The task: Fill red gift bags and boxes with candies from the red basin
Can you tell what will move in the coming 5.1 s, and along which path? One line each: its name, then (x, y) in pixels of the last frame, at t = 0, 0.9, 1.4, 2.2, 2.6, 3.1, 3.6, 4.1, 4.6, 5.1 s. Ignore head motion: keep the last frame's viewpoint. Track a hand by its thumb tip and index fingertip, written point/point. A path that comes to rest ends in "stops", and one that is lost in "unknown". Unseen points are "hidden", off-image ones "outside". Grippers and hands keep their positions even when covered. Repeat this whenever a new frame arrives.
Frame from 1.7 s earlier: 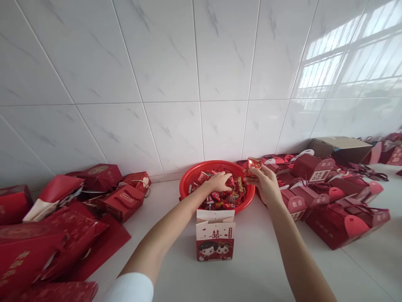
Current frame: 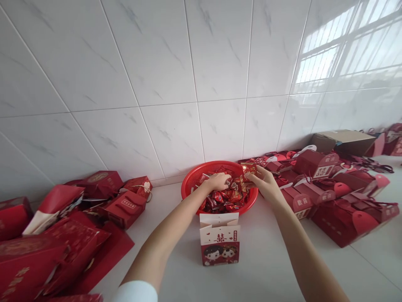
handful of red wrapped candies: (249, 171) (247, 174) (252, 171) (247, 175) (241, 176) (248, 174) (250, 174) (252, 175) (247, 178) (239, 189)
single red wrapped candy: hidden hidden hidden hidden hidden hidden (225, 187) (225, 212) (217, 220) hidden
left hand: (226, 186)/(232, 180) (237, 172)/(229, 176) (225, 191)/(230, 193) (226, 187)/(224, 187) (231, 181)/(231, 180) (228, 189)/(238, 190) (231, 188)/(226, 193) (223, 201)/(219, 210) (212, 215)/(216, 214) (210, 213)/(213, 208)
right hand: (243, 173)/(244, 171) (244, 170)/(242, 173) (252, 165)/(252, 169) (249, 167)/(248, 170) (246, 170)/(244, 172) (248, 167)/(246, 171) (249, 168)/(249, 171) (252, 167)/(251, 169) (249, 171)/(248, 172) (240, 181)/(238, 182)

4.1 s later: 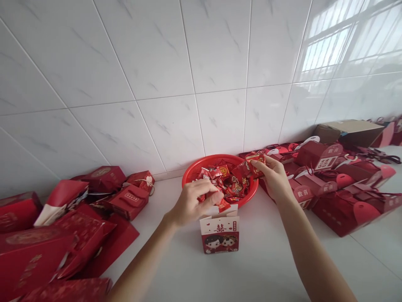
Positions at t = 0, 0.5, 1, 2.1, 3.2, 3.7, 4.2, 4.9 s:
handful of red wrapped candies: (251, 167) (245, 170) (237, 181) (224, 203) (223, 212) hidden hidden hidden
single red wrapped candy: (222, 204) (216, 211) hidden hidden hidden hidden hidden hidden
left hand: (221, 193)/(217, 202) (210, 207)/(214, 206) (208, 205)/(212, 200) (216, 220)/(217, 210) (217, 226)/(217, 201) (211, 216)/(213, 201) (203, 207)/(201, 213) (210, 214)/(212, 211)
right hand: (251, 159)/(250, 161) (247, 163)/(246, 165) (238, 173)/(236, 175) (218, 208)/(228, 211) (218, 208)/(215, 212) (228, 198)/(223, 184) (222, 197)/(229, 210) (222, 211)/(227, 216)

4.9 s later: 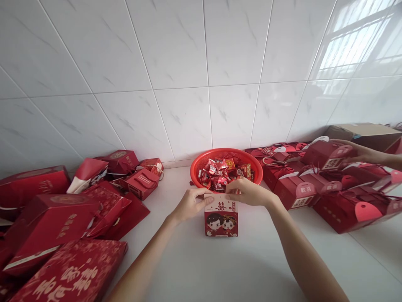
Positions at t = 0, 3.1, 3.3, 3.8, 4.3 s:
red and white gift box with cartoon couple: (221, 216) hidden hidden (394, 193) (394, 193)
red gift box with gold emblem and rope handles: (53, 225) hidden (217, 211) (236, 232) (239, 230)

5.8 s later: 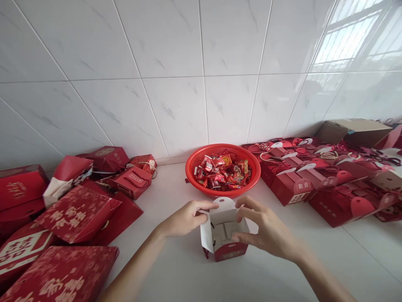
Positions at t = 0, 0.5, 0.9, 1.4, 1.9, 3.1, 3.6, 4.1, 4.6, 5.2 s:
handful of red and gold wrapped candies: hidden hidden hidden hidden hidden (242, 155) (242, 159) (235, 160) (243, 161) (242, 162)
left hand: (209, 218)/(221, 205) (216, 242)/(222, 206) (218, 233)/(219, 200) (209, 208)/(211, 197) (220, 175)/(222, 171) (225, 169)/(226, 166) (225, 157)/(226, 159) (222, 164)/(227, 166) (225, 173)/(234, 172) (224, 177)/(229, 176)
right hand: (232, 238)/(237, 226) (241, 258)/(237, 206) (236, 229)/(236, 200) (245, 194)/(252, 200) (236, 168)/(237, 164) (239, 153)/(243, 157) (240, 154)/(241, 156) (232, 156)/(234, 157) (244, 154)/(247, 155) (244, 153)/(244, 154)

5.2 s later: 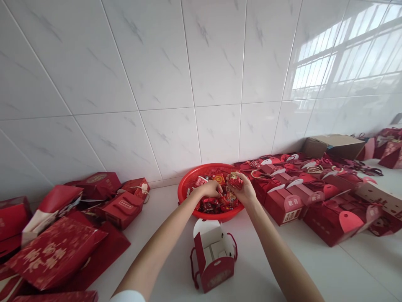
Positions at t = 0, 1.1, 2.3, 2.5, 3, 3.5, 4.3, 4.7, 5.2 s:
red gift box with gold emblem and rope handles: (214, 257) (214, 257) (214, 261) (215, 261) (215, 262) (221, 270) (221, 270) (224, 264) (216, 253)
handful of red and gold wrapped candies: (234, 181) (236, 180) (212, 224) (213, 240) (210, 255) (210, 255) hidden hidden hidden
left hand: (218, 198)/(223, 196) (221, 205)/(228, 203) (202, 237)/(200, 244) (197, 242)/(204, 236) (195, 247)/(205, 241) (209, 256)/(213, 245) (223, 244)/(220, 238) (226, 264)/(219, 257) (219, 249)/(215, 244)
right hand: (235, 173)/(235, 174) (236, 172)/(239, 173) (210, 231)/(209, 233) (205, 230)/(207, 232) (197, 236)/(200, 235) (230, 251)/(232, 245) (231, 255)/(238, 259) (240, 249)/(235, 246) (230, 228)/(235, 233)

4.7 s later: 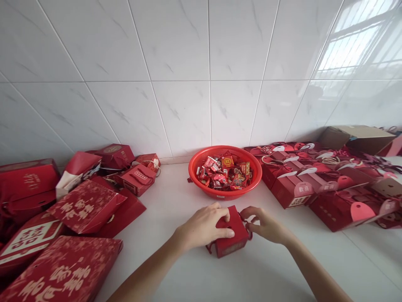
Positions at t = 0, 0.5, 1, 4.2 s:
red gift box with gold emblem and rope handles: (230, 233) (225, 223) (226, 223) hidden
left hand: (233, 233)/(226, 227) (227, 220)/(223, 216) (223, 205)/(227, 189) unknown
right hand: (246, 223)/(240, 220) (241, 203)/(245, 209) (230, 199)/(232, 203) (260, 210)/(259, 214)

